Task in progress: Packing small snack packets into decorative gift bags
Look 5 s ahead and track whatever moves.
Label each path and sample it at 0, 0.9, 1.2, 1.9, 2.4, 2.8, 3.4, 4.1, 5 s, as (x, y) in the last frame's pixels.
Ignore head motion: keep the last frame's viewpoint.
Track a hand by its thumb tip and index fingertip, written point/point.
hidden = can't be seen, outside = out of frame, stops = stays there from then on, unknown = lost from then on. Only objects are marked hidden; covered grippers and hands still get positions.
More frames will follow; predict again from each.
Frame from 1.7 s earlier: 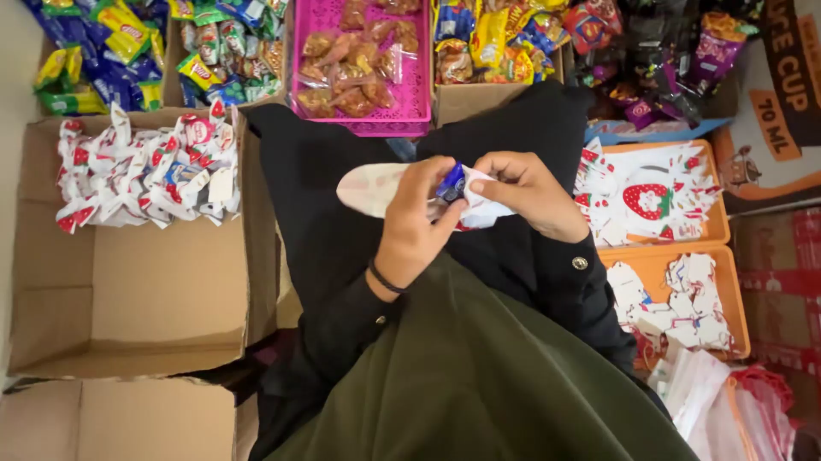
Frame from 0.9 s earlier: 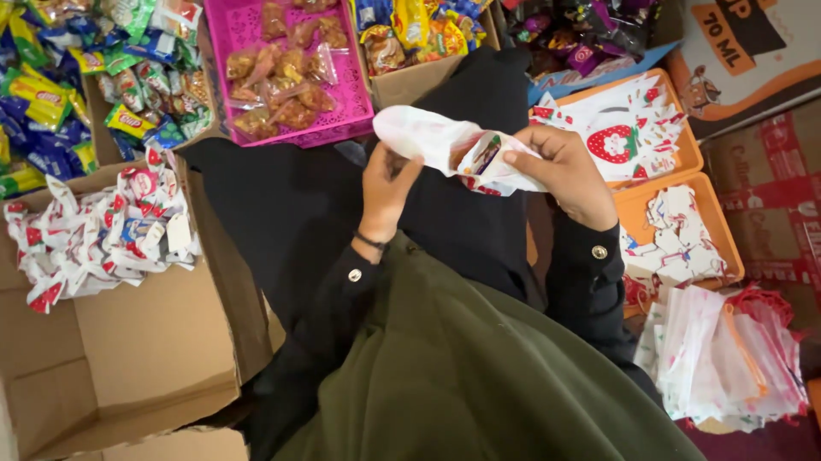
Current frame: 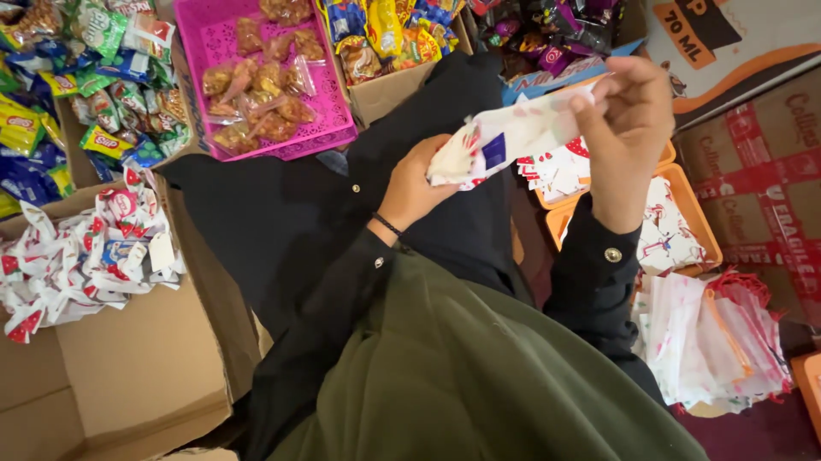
white strawberry-print gift bag: (477, 151) (479, 153) (467, 163) (475, 146) (494, 141) (489, 141) (494, 149) (516, 149) (476, 156)
left hand: (459, 182)/(453, 141) (477, 171)/(470, 135) (472, 155)/(458, 143) (465, 155)/(457, 119) (495, 155)/(487, 117) (488, 123)/(481, 106) (456, 104)/(457, 82) (505, 128)/(493, 94) (465, 110)/(469, 106)
right hand: (577, 91)/(610, 68) (495, 104)/(488, 107) (511, 153)/(531, 101) (465, 172)/(500, 123) (474, 166)/(522, 124) (484, 157)/(518, 124) (609, 187)/(614, 183) (604, 227)/(607, 237) (488, 156)/(503, 118)

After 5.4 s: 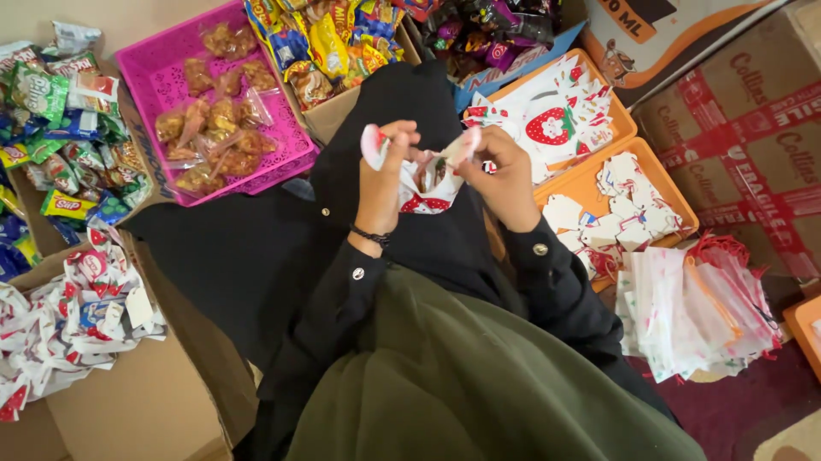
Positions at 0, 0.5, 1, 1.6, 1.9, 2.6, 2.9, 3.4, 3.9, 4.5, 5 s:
white strawberry-print gift bag: (427, 187) (433, 182) (449, 184) (446, 187) (445, 189) (455, 178) (462, 182) (462, 190) (459, 192) (420, 202) (401, 214)
small white gift tag with string: (479, 153) (473, 147) (465, 144) (465, 147) hidden hidden hidden (479, 166) (486, 160) (451, 141) (433, 163)
left hand: (403, 132)/(410, 126) (428, 145)/(418, 134) (454, 149)/(454, 135) (462, 157)/(456, 132) (456, 162)/(463, 148) (454, 168)/(454, 161) (480, 165)/(460, 109) (476, 184)/(464, 134) (451, 184)/(451, 170) (410, 159)/(424, 162) (399, 168)/(411, 170)
right hand: (450, 161)/(460, 156) (471, 158)/(469, 134) (475, 143)/(474, 135) (472, 138)/(469, 128) (455, 151)/(454, 141) (489, 126)/(485, 130) (479, 139)/(481, 140) (493, 136)/(494, 138) (514, 126)/(508, 143) (467, 128)/(486, 99) (520, 75)/(520, 77)

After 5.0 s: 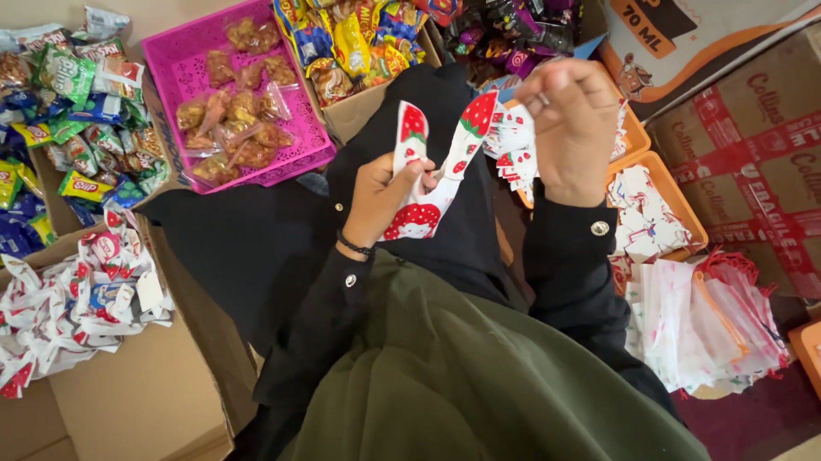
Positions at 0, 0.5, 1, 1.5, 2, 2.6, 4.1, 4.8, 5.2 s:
white strawberry-print gift bag: (419, 209) (432, 197) (439, 195) (437, 180) (424, 125) (411, 144) (100, 376) (144, 321) (65, 407)
left hand: (421, 163)/(432, 166) (421, 135)/(438, 142) (440, 158)/(446, 160) (432, 137)/(442, 114) (376, 103)/(390, 118) (427, 166)/(399, 122) (136, 359)/(126, 365) (181, 309)/(155, 314) (97, 401)/(74, 406)
right hand: (552, 75)/(551, 78) (476, 133)/(466, 121) (475, 135)/(465, 125) (468, 148)/(462, 136) (522, 139)/(502, 152) (445, 169)/(460, 132) (445, 152)/(454, 125) (441, 149)/(449, 136) (421, 129)/(426, 106)

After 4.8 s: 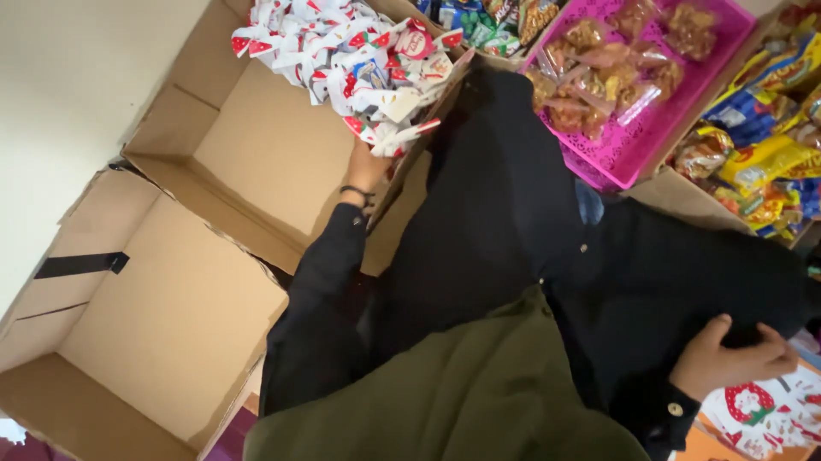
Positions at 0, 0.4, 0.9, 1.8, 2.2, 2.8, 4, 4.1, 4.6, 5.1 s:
white strawberry-print gift bag: (387, 134) (263, 106) (241, 76) (243, 69) stops
white strawberry-print gift bag: (750, 402) (750, 402) (750, 402) (750, 402) (750, 402) (735, 391) outside outside outside (792, 358)
left hand: (393, 142)/(372, 118) (265, 113)/(250, 97) (250, 83)/(213, 91) (559, 183)/(568, 162) (532, 158)/(535, 143) (525, 149)/(529, 132) (729, 417)/(787, 365) (744, 408)/(767, 373) outside/(791, 347) (766, 354)/(767, 339)
right hand: (724, 323)/(756, 334) (725, 285)/(770, 289) (731, 283)/(770, 284) (761, 339)/(788, 342) (710, 419)/(720, 421) (724, 408)/(726, 412) outside outside outside (820, 382)/(790, 378)

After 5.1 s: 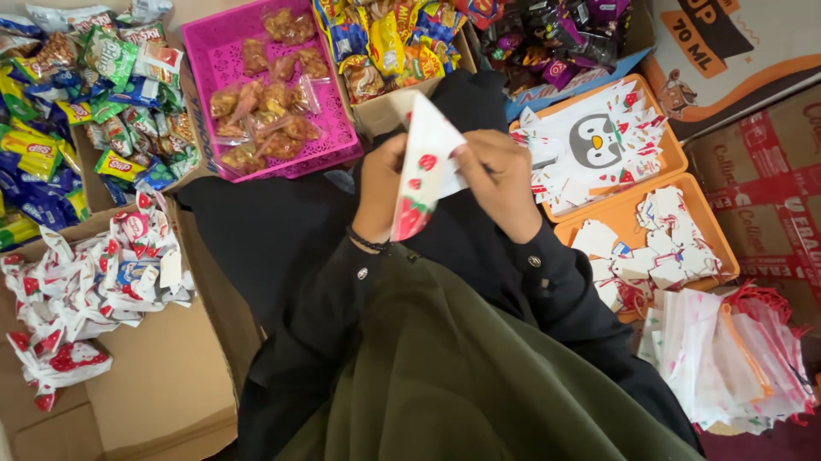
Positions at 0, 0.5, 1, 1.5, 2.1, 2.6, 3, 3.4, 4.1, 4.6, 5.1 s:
white strawberry-print gift bag: (430, 154) (429, 133) (414, 160) (366, 159) (218, 174) (196, 162) (236, 130) (278, 140) (299, 152) (316, 163) (333, 170)
clear packet of brown snacks: (298, 96) (298, 96) (298, 96) (298, 96) (298, 96) (314, 101) (292, 128) (311, 159) (314, 165) (316, 169) (330, 179)
left hand: (440, 160)/(432, 152) (415, 157)/(410, 163) (416, 190)/(420, 155) (385, 204)/(351, 142) (232, 189)/(177, 161) (223, 165)/(151, 141) (271, 153)/(212, 97) (304, 178)/(264, 111) (311, 186)/(286, 121) (318, 187)/(293, 119) (342, 185)/(352, 155)
right hand: (455, 148)/(450, 161) (458, 151)/(447, 141) (441, 149)/(430, 146) (364, 134)/(360, 149) (307, 107)/(320, 103) (320, 99)/(319, 93) (309, 116)/(301, 106) (307, 149)/(307, 125) (317, 225)/(305, 183) (343, 171)/(344, 151) (333, 118)/(329, 124)

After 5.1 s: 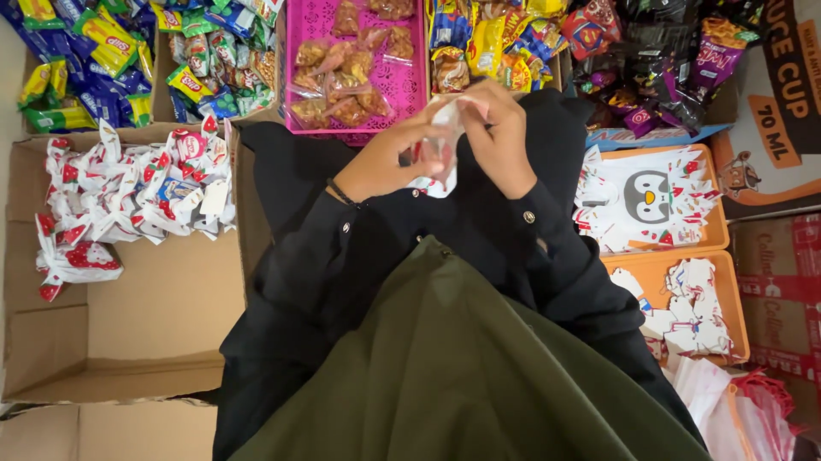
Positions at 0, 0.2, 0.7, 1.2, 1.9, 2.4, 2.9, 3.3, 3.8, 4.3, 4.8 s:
white strawberry-print gift bag: (437, 149) (456, 148) (467, 125) (416, 126) (406, 101) (395, 86) (402, 101) (417, 158) (405, 157) (431, 166) (438, 169)
clear packet of brown snacks: (434, 156) (453, 165) (438, 141) (406, 136) (382, 102) (369, 85) (386, 102) hidden hidden hidden hidden
small green-and-white nut packet: hidden hidden hidden hidden hidden (257, 71) (322, 94) (396, 166) (395, 192) (414, 179) (428, 195)
left hand: (440, 166)/(456, 140) (460, 191)/(460, 154) (432, 151)/(429, 150) (399, 146)/(395, 141) (260, 63)/(250, 62) (268, 69)/(260, 78) (319, 125)/(321, 61) (396, 178)/(401, 145) (402, 176)/(394, 158) (421, 189)/(429, 183) (433, 196)/(436, 183)
right hand: (463, 99)/(454, 104) (468, 101)/(472, 120) (489, 107)/(489, 106) (420, 120)/(421, 114) (413, 68)/(416, 76) (407, 57)/(409, 67) (417, 75)/(422, 86) (414, 136)/(412, 134) (404, 162)/(401, 156) (414, 154)/(414, 153) (422, 160)/(419, 155)

